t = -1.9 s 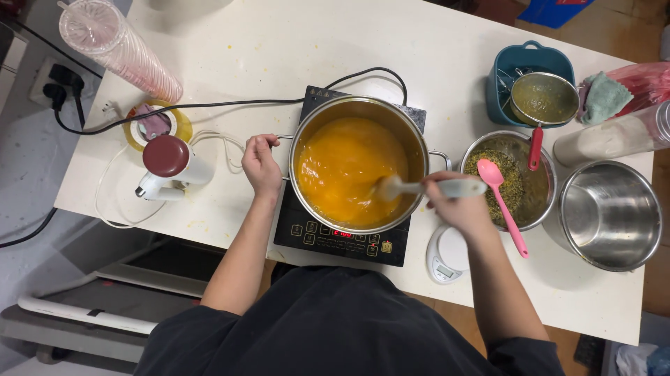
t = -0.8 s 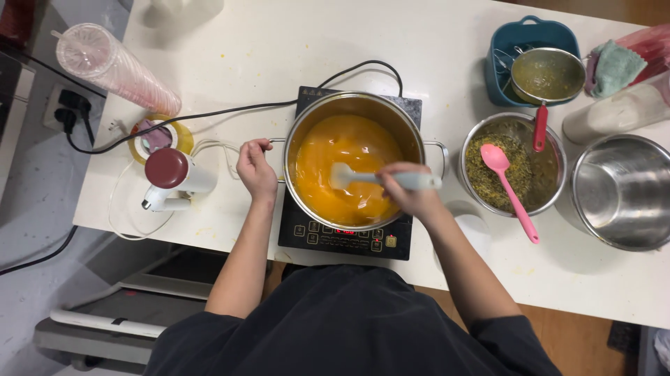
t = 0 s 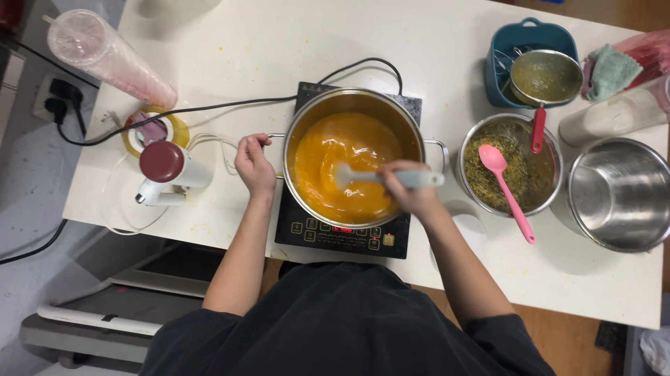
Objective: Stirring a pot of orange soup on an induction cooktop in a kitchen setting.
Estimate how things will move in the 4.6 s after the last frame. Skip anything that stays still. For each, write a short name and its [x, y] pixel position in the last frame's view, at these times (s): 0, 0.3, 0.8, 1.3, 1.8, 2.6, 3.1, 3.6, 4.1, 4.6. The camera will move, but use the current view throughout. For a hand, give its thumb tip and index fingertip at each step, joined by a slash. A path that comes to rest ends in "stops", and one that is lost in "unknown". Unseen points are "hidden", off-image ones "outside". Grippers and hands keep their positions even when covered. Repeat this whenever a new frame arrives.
light gray silicone spatula: [387, 178] [413, 171] [400, 168] [401, 160] [395, 166] [405, 159] [383, 173] [389, 180] [415, 179] [412, 165]
right hand: [390, 174]/[386, 175] [406, 168]/[401, 168] [396, 167]/[392, 165] [399, 162]/[394, 160] [396, 168]/[392, 166] [401, 161]/[396, 159] [384, 170]/[381, 170] [391, 175]/[389, 175] [407, 171]/[403, 171] [404, 166]/[400, 167]

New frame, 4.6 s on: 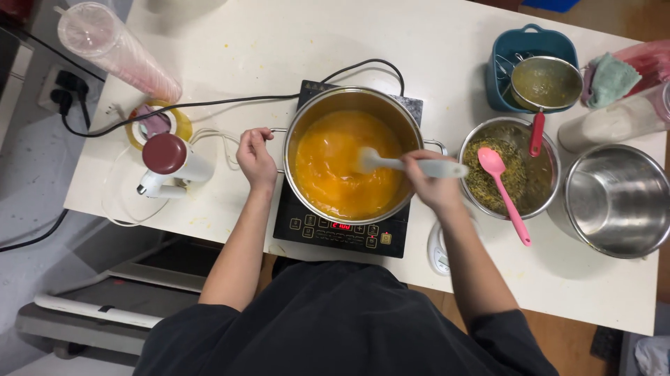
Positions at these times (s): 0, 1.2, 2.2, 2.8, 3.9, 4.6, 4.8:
light gray silicone spatula: [411, 165] [389, 191] [388, 167] [392, 178] [415, 187] [426, 178] [405, 162]
left hand: [256, 132]/[270, 135] [258, 130]/[271, 134] [262, 120]/[271, 124] [264, 122]/[270, 126] [268, 128]/[273, 132] stops
right hand: [403, 166]/[400, 167] [388, 187]/[386, 186] [387, 164]/[384, 167] [392, 176]/[388, 174] [409, 179]/[405, 181] [416, 172]/[412, 173] [401, 159]/[398, 157]

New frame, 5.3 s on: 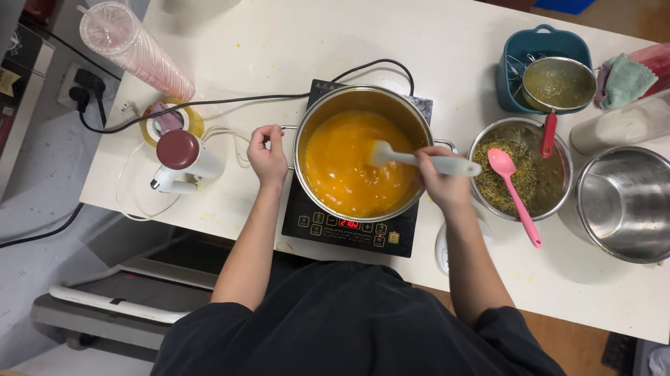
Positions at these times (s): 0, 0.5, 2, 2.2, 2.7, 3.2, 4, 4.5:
light gray silicone spatula: [424, 161] [424, 153] [437, 147] [403, 136] [442, 147] [389, 170] [404, 161] [377, 144]
right hand: [417, 156]/[413, 157] [417, 154]/[413, 152] [430, 141]/[427, 143] [404, 132]/[400, 132] [436, 140]/[431, 143] [387, 163]/[382, 166] [399, 152]/[395, 158] [374, 141]/[371, 142]

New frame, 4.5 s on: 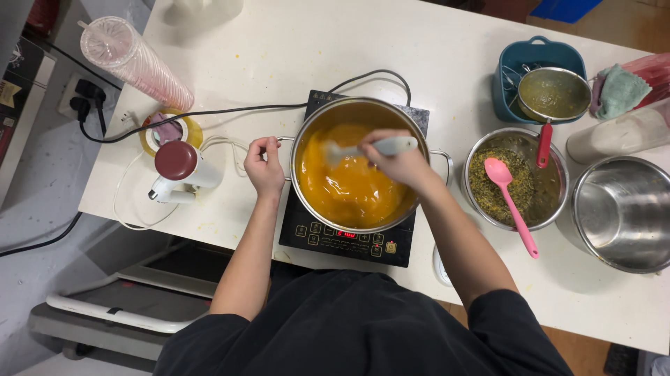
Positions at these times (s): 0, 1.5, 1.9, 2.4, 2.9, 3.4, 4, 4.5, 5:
light gray silicone spatula: [370, 149] [373, 142] [398, 162] [383, 171] [409, 156] [426, 182] [386, 160] [428, 177] [422, 198]
right hand: [366, 146]/[364, 147] [370, 144]/[368, 140] [390, 156]/[388, 162] [382, 165]/[378, 166] [405, 152]/[402, 153] [417, 178]/[414, 179] [390, 157]/[386, 157] [425, 170]/[419, 171] [418, 189]/[414, 191]

